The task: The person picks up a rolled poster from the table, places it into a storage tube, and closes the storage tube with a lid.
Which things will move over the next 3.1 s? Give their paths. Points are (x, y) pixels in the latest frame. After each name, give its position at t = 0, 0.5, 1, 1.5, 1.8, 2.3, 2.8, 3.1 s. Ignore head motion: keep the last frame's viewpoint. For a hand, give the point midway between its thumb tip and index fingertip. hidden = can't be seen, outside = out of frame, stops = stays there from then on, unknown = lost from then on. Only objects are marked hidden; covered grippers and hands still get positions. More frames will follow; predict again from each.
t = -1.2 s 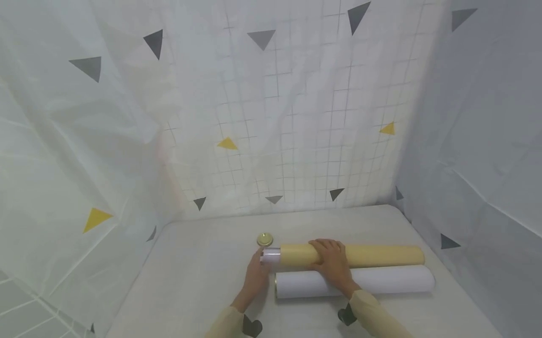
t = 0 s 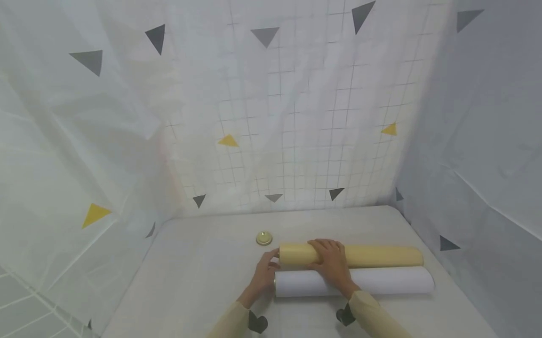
round gold lid: (264, 238) (264, 238) (264, 238) (264, 238) (262, 235) (262, 242) (265, 253) (264, 258)
left hand: (283, 260) (271, 255) (268, 250) (268, 244) (268, 246) (269, 247) (273, 255) (273, 258)

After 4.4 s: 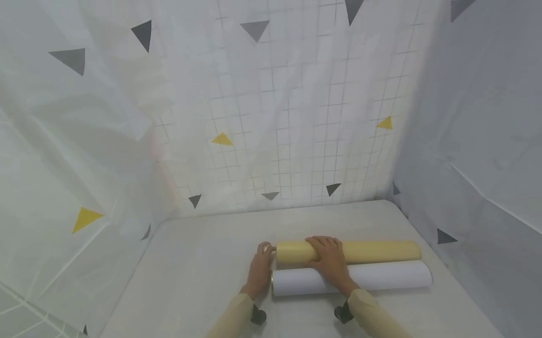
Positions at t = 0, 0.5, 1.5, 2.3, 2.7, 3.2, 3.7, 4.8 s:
left hand: (278, 255) (277, 241) (286, 241) (291, 241) (293, 241) (296, 236) stops

